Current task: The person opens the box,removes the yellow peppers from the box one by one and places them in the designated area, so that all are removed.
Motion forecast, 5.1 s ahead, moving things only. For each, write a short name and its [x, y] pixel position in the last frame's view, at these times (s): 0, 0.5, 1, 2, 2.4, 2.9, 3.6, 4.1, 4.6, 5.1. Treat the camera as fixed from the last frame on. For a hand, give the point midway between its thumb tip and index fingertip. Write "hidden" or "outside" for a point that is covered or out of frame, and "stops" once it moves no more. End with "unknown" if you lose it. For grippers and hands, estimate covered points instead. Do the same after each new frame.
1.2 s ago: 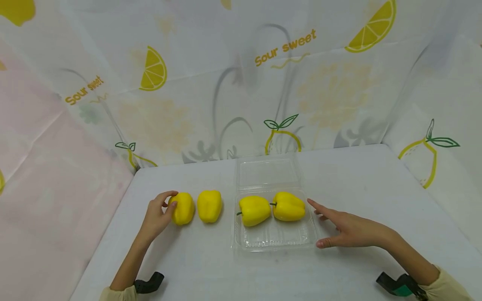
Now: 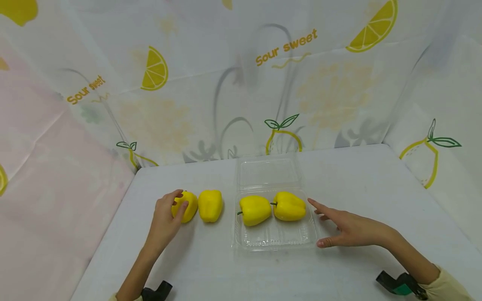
yellow bell pepper: [255, 210] [255, 210] [255, 210] [255, 210] [255, 211] [256, 211] [257, 212] [256, 211] [251, 211] [244, 212]
left hand: [180, 199] [198, 202] [218, 206] [241, 212] [245, 211] [247, 212] [248, 213] [247, 213] [242, 213] [233, 214]

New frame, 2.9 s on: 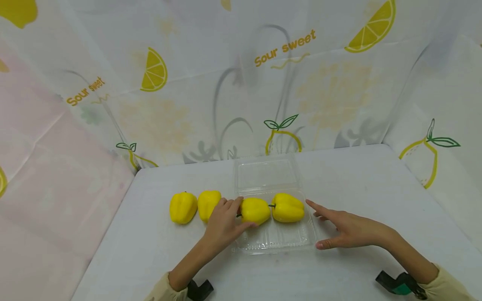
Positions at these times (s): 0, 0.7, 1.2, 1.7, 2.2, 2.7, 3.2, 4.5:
yellow bell pepper: [255, 212] [256, 212] [255, 212] [251, 212] [243, 213] [232, 216] [223, 219] [206, 231]
left hand: [246, 213] [248, 214] [246, 213] [242, 213] [233, 215] [222, 218] [212, 221] [195, 230]

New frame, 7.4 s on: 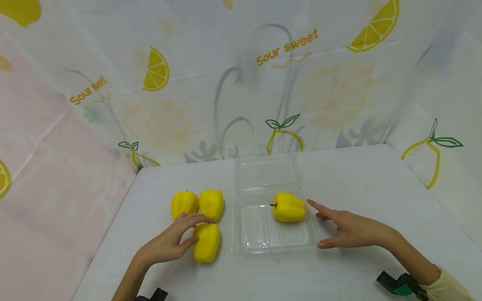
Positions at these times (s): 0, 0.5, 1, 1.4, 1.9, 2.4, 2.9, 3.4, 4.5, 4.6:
left hand: [201, 232] [215, 223] [233, 216] [246, 215] [260, 210] [269, 209] [277, 206] stops

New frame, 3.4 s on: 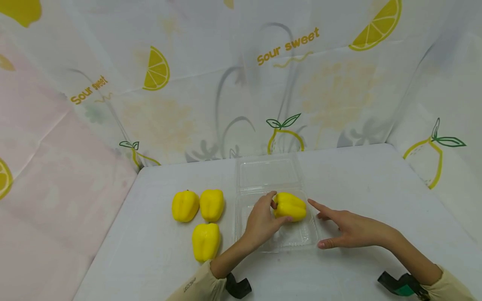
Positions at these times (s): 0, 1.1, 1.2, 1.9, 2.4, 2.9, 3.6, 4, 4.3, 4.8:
yellow bell pepper: [290, 207] [291, 208] [289, 208] [279, 210] [269, 214] [258, 215] [239, 217] [229, 216] [221, 216] [206, 216]
left hand: [281, 207] [281, 207] [280, 208] [270, 208] [259, 213] [249, 215] [229, 217] [217, 218] [207, 217] [191, 218]

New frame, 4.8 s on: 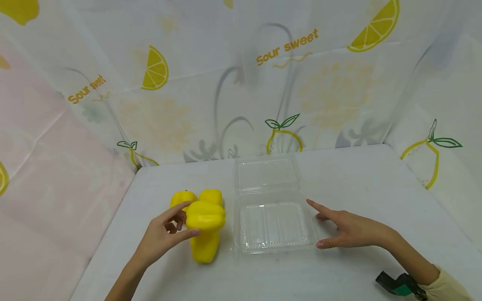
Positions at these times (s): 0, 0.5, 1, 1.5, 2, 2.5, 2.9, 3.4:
yellow bell pepper: [205, 217] [193, 220] [181, 223] [173, 227] [167, 234] [170, 239] [171, 240] [173, 242]
left hand: [190, 218] [178, 221] [165, 223] [155, 226] [151, 232] [156, 237] [155, 237] [163, 237]

